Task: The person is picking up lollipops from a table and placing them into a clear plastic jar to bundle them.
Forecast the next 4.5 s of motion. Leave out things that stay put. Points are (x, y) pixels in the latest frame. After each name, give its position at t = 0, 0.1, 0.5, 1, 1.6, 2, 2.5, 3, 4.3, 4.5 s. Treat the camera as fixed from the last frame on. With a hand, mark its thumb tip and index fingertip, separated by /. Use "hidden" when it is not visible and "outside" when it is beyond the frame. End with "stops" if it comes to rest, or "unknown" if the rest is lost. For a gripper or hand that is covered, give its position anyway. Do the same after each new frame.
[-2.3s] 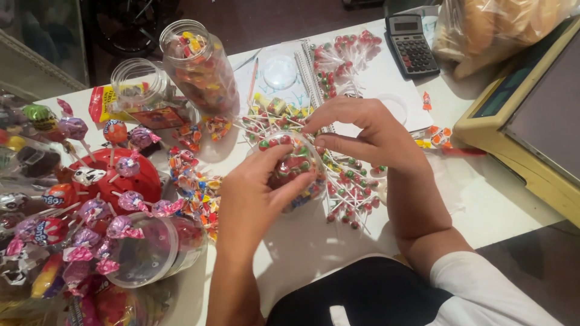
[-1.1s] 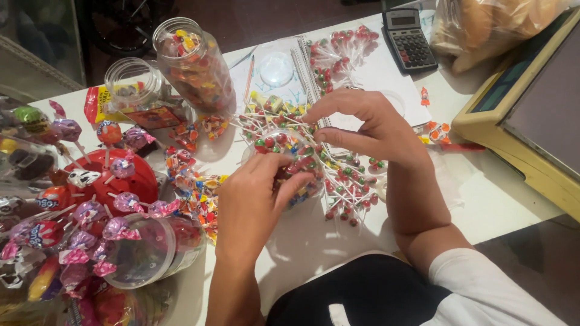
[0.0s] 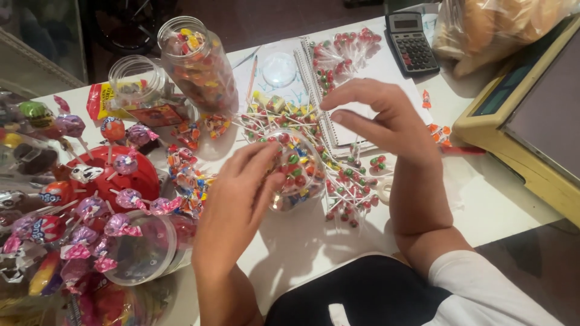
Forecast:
wrapped bundle of red and green lollipops: (345, 73) (345, 73) (345, 73) (350, 68) (371, 66) (290, 153) (292, 153) (301, 148) (304, 161) (304, 161)
left hand: (279, 174)/(279, 144) (276, 176)/(282, 159) (256, 172)/(263, 145) (241, 167)/(241, 144) (239, 165)/(231, 145) (289, 189)/(277, 143) (294, 159)/(285, 138) (294, 156)/(296, 140) (293, 171)/(300, 143) (290, 172)/(298, 150)
right hand: (334, 114)/(322, 109) (339, 110)/(329, 104) (406, 43)/(403, 29) (354, 79)/(365, 84) (383, 62)/(379, 59) (330, 154)/(326, 142) (315, 166)/(296, 142) (324, 142)/(309, 133) (315, 173)/(306, 162) (315, 166)/(311, 154)

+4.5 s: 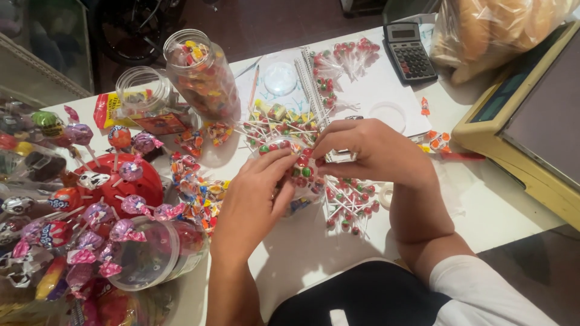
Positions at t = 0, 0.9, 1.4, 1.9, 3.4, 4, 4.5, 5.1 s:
wrapped bundle of red and green lollipops: (333, 103) (333, 103) (333, 103) (333, 103) (309, 113) (302, 117) (300, 126) (298, 133)
left hand: (291, 178)/(299, 157) (295, 171)/(294, 159) (281, 169)/(284, 149) (230, 180)/(226, 178) (284, 187)/(275, 176) (292, 176)/(277, 150) (293, 170)/(283, 150) (286, 161)/(286, 151)
right hand: (315, 172)/(311, 161) (302, 170)/(301, 163) (319, 158)/(305, 143) (364, 88)/(364, 69) (307, 130)/(298, 99) (301, 134)/(299, 104) (301, 146)/(297, 104) (296, 154)/(289, 112)

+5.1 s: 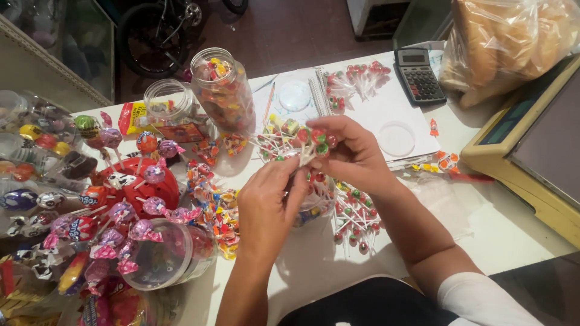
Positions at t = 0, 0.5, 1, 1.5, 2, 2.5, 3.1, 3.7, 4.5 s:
wrapped bundle of red and green lollipops: (314, 145) (335, 156) (320, 173) (293, 180) (292, 177) (295, 172) (295, 172) (295, 172) hidden
left hand: (303, 171)/(303, 161) (318, 181)/(322, 176) (319, 199)/(285, 150) (298, 191)/(300, 173) (296, 194)/(285, 160) (263, 186)/(259, 162) (287, 187)/(287, 166) (282, 190)/(269, 157) (268, 183)/(251, 165)
right hand: (312, 164)/(308, 125) (324, 176)/(316, 176) (310, 186)/(302, 170) (304, 190)/(299, 170) (304, 178)/(301, 171) (312, 165)/(302, 135) (312, 165)/(306, 131) (328, 136)/(321, 106) (343, 113)/(330, 95)

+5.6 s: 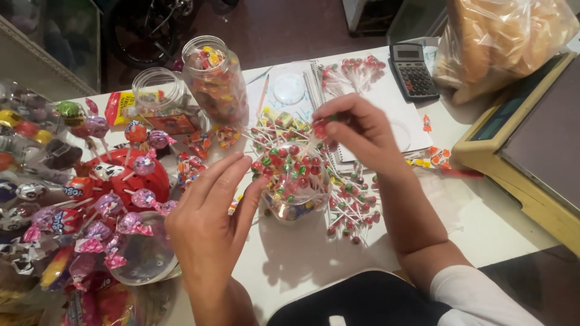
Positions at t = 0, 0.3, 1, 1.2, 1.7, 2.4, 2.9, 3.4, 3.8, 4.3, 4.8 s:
wrapped bundle of red and green lollipops: (320, 131) (306, 142) (305, 141) (308, 141) (304, 149) (300, 160) (306, 154) hidden hidden hidden hidden
wrapped bundle of red and green lollipops: (334, 80) (334, 80) (334, 80) (334, 80) (334, 80) (334, 80) (334, 80) (337, 81) (338, 81) (346, 100) (320, 138)
left hand: (264, 178)/(249, 162) (273, 179)/(259, 164) (324, 193)/(302, 167) (335, 201)/(308, 169) (330, 199)/(316, 180) (294, 180)/(293, 171) (273, 179)/(267, 167) (270, 179)/(262, 167) (269, 178)/(259, 167) (264, 178)/(254, 168) (307, 197)/(273, 138)
right hand: (328, 125)/(320, 116) (307, 139)/(300, 131) (308, 140)/(303, 127) (308, 140)/(304, 127) (304, 150)/(300, 141) (303, 163)/(293, 153) (351, 89)/(348, 71) (340, 109)/(339, 106) (341, 107)/(341, 108) (357, 95)/(363, 95) (360, 140)/(370, 136)

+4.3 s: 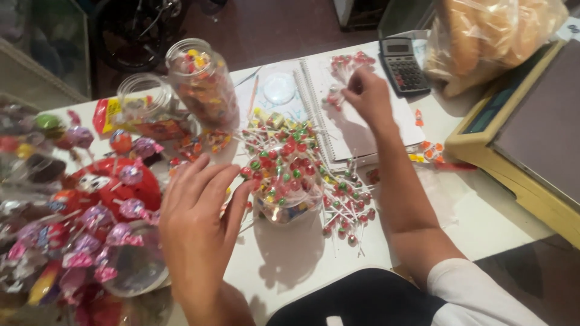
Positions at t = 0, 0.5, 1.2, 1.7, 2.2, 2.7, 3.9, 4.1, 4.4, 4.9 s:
wrapped bundle of red and green lollipops: (334, 98) (301, 144) (299, 168) (306, 166) (309, 164) (313, 165) hidden hidden hidden hidden
wrapped bundle of red and green lollipops: (343, 66) (343, 66) (343, 66) (343, 66) (343, 66) (343, 66) (332, 80) (327, 71) (303, 89) (259, 135)
left hand: (250, 184)/(238, 173) (293, 201)/(255, 143) (297, 198)/(292, 161) (310, 199)/(309, 166) (311, 192)/(314, 177) (317, 196)/(312, 169) (222, 203)/(213, 193) (220, 196)/(211, 190) (242, 168)/(239, 146) (252, 183)/(259, 172)
right hand: (346, 92)/(352, 92) (345, 141)/(355, 136) (337, 165)/(329, 166) (336, 169)/(326, 164) (338, 162)/(331, 155) (378, 87)/(375, 83) (328, 87)/(333, 75) (327, 88)/(326, 68) (310, 101)/(303, 70) (273, 151)/(251, 129)

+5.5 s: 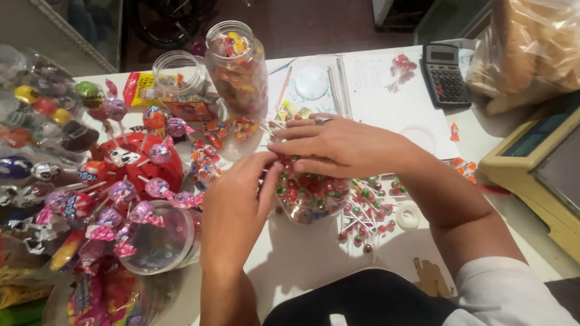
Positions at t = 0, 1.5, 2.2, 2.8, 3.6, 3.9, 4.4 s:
wrapped bundle of red and green lollipops: (401, 71) (392, 52) (381, 142) (373, 178) (341, 176) (340, 179) (336, 179)
left hand: (277, 168)/(278, 164) (286, 168)/(276, 150) (317, 177)/(311, 149) (325, 184)/(333, 157) (322, 175)/(324, 144) (320, 176)/(323, 146) (318, 172)/(323, 145)
right hand: (297, 169)/(275, 157) (387, 52)/(385, 32) (384, 162)/(384, 118) (378, 201)/(372, 168) (343, 201)/(341, 175) (343, 197)/(332, 185) (333, 200)/(329, 178)

